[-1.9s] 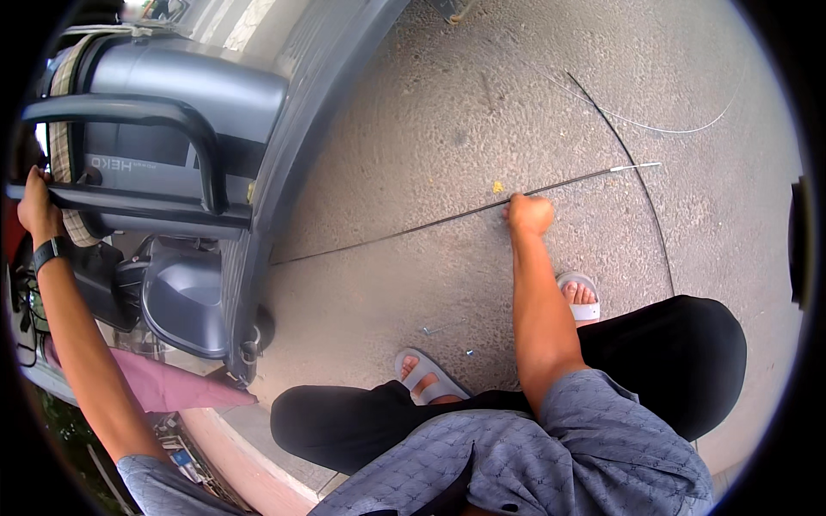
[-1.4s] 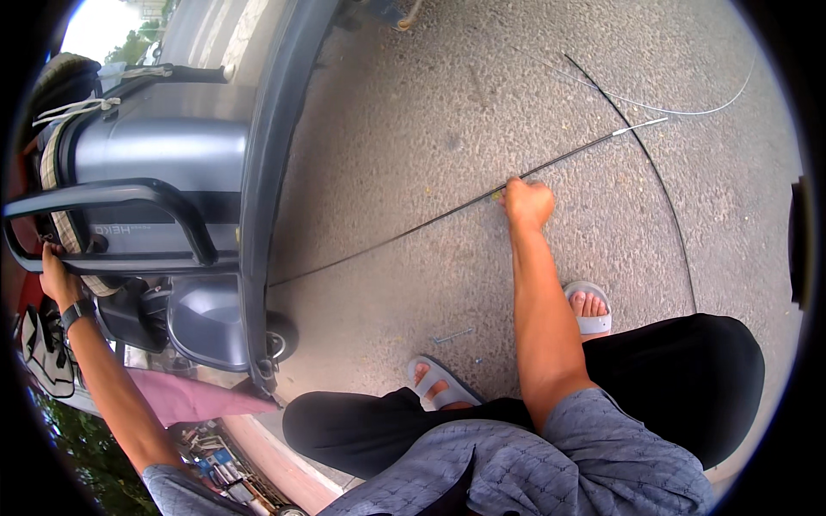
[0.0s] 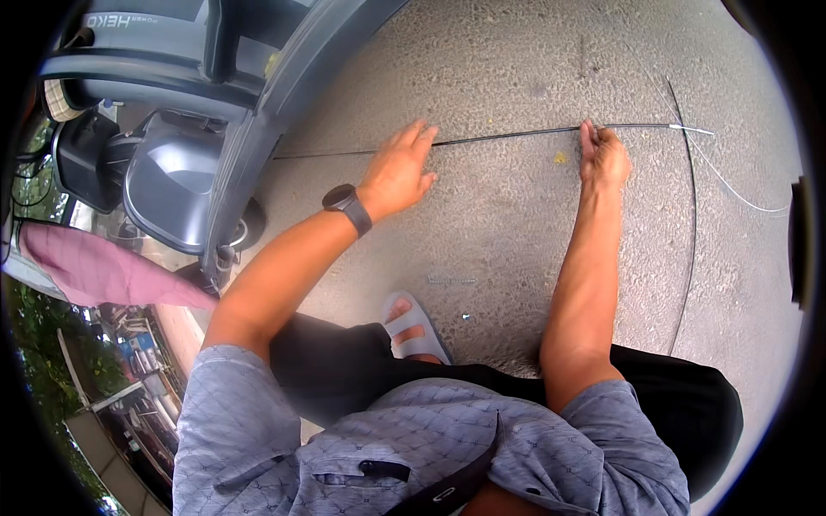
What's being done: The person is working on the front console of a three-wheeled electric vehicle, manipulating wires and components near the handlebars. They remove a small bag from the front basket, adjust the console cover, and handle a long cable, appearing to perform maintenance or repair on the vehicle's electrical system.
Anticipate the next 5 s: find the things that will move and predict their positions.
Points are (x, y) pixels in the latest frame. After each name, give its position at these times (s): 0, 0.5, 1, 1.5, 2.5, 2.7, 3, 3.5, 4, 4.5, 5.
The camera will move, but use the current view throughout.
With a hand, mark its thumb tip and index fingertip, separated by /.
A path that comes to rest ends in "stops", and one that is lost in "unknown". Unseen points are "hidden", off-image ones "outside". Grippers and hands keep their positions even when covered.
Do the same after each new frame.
black brake cable with metal tip: (497, 137) (506, 134) (455, 12) outside (437, 87) (466, 96) (485, 120) (487, 195) (477, 180) (430, 203) (363, 140)
left hand: (429, 176)/(432, 128) (432, 149)/(416, 153) (383, 79)/(376, 99) (358, 34)/(358, 49) (368, 148)/(356, 125) (364, 198)/(358, 162) (246, 185)/(225, 169) (261, 182)/(235, 155) (279, 198)/(233, 155) (278, 206)/(233, 157) (260, 225)/(231, 161)
right hand: (598, 126)/(597, 125) (544, 123)/(539, 136) outside outside (498, 50)/(487, 46) (491, 78)/(482, 74) (486, 109)/(478, 106) (475, 185)/(467, 187) (426, 170)/(425, 152) (448, 225)/(451, 210) (264, 53)/(299, 37)

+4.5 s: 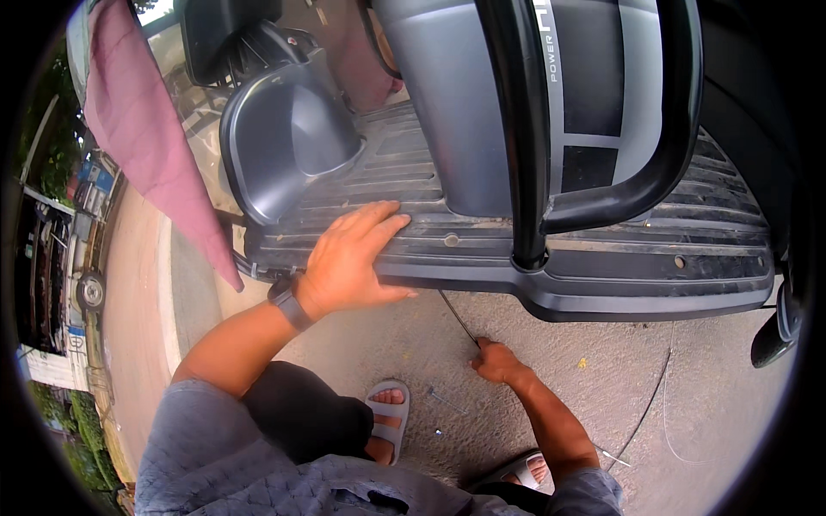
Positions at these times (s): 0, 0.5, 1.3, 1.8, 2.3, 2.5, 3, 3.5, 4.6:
black brake cable with metal tip: (471, 335) (682, 431) stops
gray three-wheeled electric vehicle: (478, 168) (478, 168) (478, 168) (515, 78) (422, 39) (409, 21) outside outside hidden
left hand: (406, 291)/(404, 216) (387, 302)/(398, 216) unknown
right hand: (472, 360)/(479, 349) (631, 346)/(636, 339) unknown

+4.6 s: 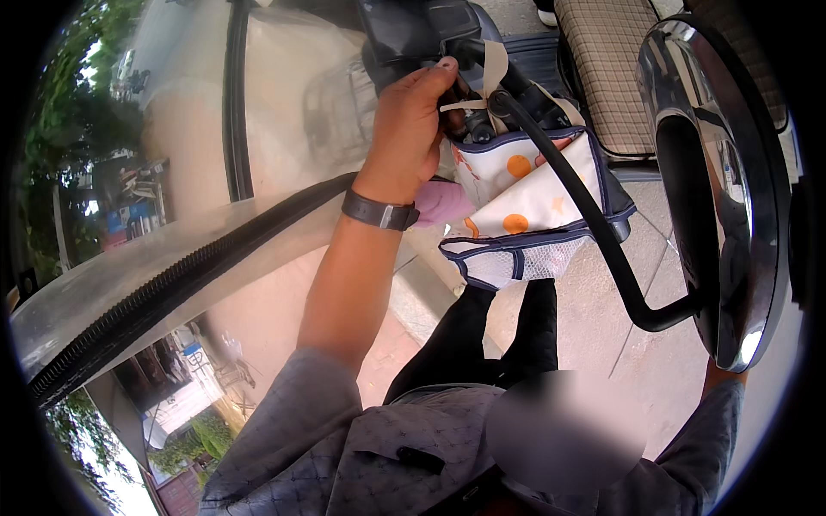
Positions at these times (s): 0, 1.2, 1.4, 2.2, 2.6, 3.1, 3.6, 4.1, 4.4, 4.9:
black brake cable with metal tip: (653, 227) (653, 227) (653, 227) (653, 227) (653, 227) (653, 227) (345, 54) (369, 66) (335, 64) (310, 42)
white bear-print handlebar mitt: (532, 200) (532, 200) (532, 200) (611, 185) (607, 181) (603, 187) (582, 205) (585, 240) stops
left hand: (447, 60)/(464, 77) (449, 92)/(452, 78) (464, 122)/(446, 81) (504, 185)/(500, 179) (516, 181)/(503, 183) (447, 182)/(436, 156) (403, 99)/(410, 80) (404, 112)/(405, 91) (394, 94)/(398, 79) (352, 63)/(363, 60)
right hand: (711, 162)/(716, 158) (696, 181)/(702, 158) (684, 262)/(712, 229) (634, 226)/(643, 203) (619, 208)/(628, 183) (616, 214)/(629, 194) (597, 256)/(628, 240) (585, 308)/(624, 293) (568, 316)/(599, 296) (558, 336)/(579, 314)

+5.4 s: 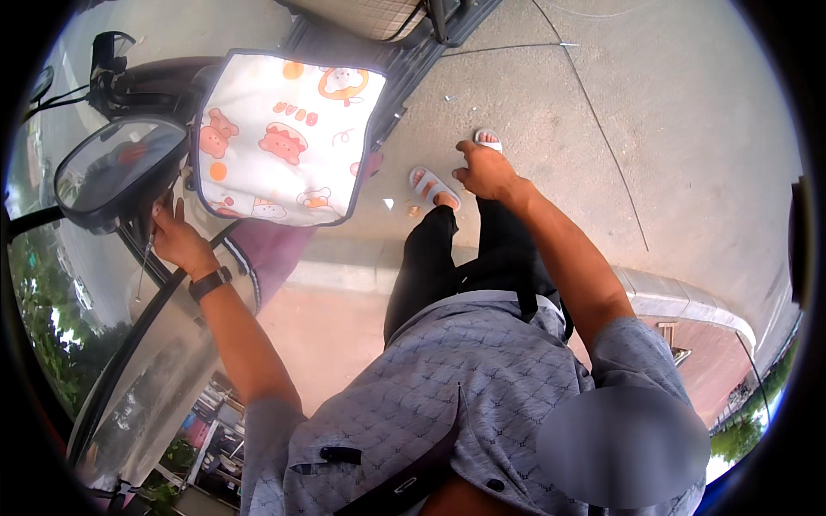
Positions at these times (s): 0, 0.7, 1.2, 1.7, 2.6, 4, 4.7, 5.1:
black brake cable with metal tip: (150, 243) (499, 47) (499, 47) (499, 47) (262, 97) (263, 106) (255, 119) (257, 122)
right hand: (459, 175)/(462, 151) (430, 94)/(431, 82) (410, 92)/(406, 85) (388, 149)/(385, 147) (272, 130)/(275, 124) (280, 138)/(278, 132) (264, 145)/(270, 136) (273, 145)/(275, 138)

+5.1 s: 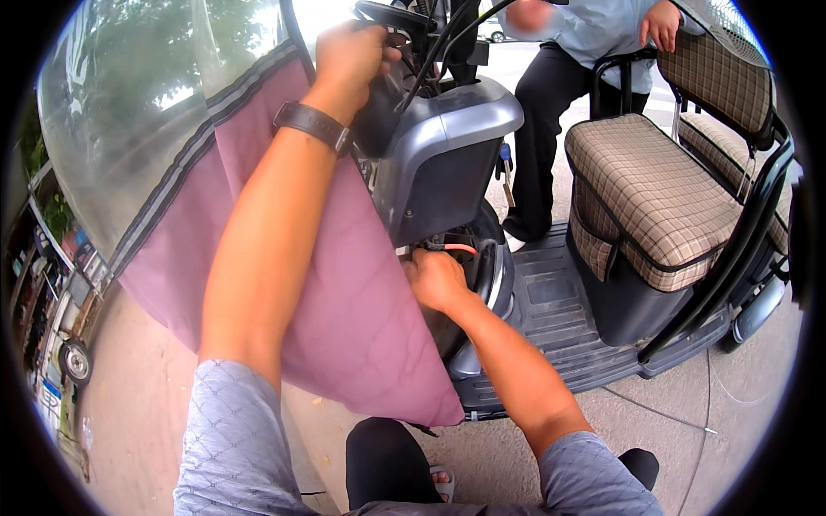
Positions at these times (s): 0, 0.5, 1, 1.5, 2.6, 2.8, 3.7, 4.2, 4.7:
black brake cable with metal tip: (407, 261) (402, 268) (408, 271) (428, 260) (457, 263) (458, 239) (450, 229) (459, 238) (445, 259)
left hand: (385, 30)/(387, 33) (409, 36)/(408, 45) (390, 161)/(370, 160) (428, 253)/(414, 259) (451, 301)/(447, 299) (459, 261)/(455, 260) (444, 215)/(451, 229) (450, 208)/(461, 218) (450, 269)/(447, 282)
right hand: (410, 266)/(418, 267) (403, 274)/(413, 276) (412, 284)/(419, 287) (425, 293)/(424, 284) (495, 291)/(495, 285) (503, 316)/(503, 312) (513, 330)/(513, 328) (514, 334)/(513, 333) (524, 329)/(524, 325)

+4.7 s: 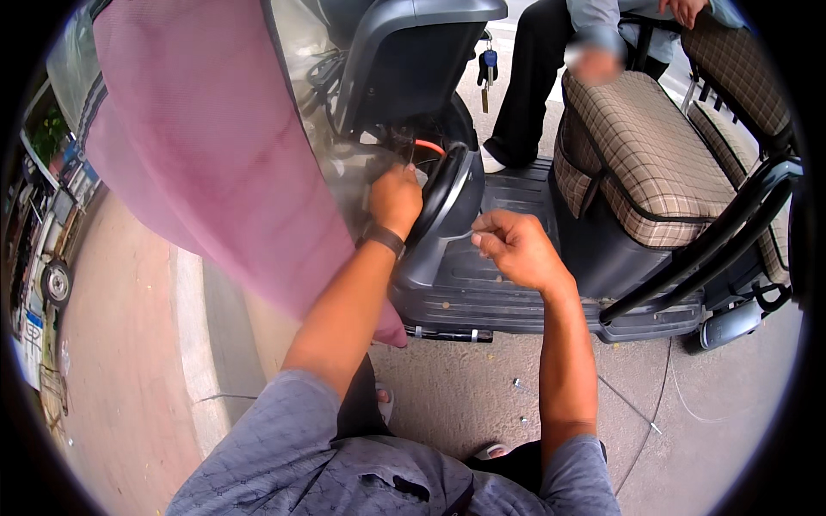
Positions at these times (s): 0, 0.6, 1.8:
black brake cable with metal tip: (413, 161) (413, 184) (433, 179)
left hand: (411, 167)/(408, 181) (416, 201)/(409, 215) (427, 198)/(427, 186)
right hand: (476, 238)/(478, 235) (424, 162)/(435, 148) (439, 115)/(435, 127)

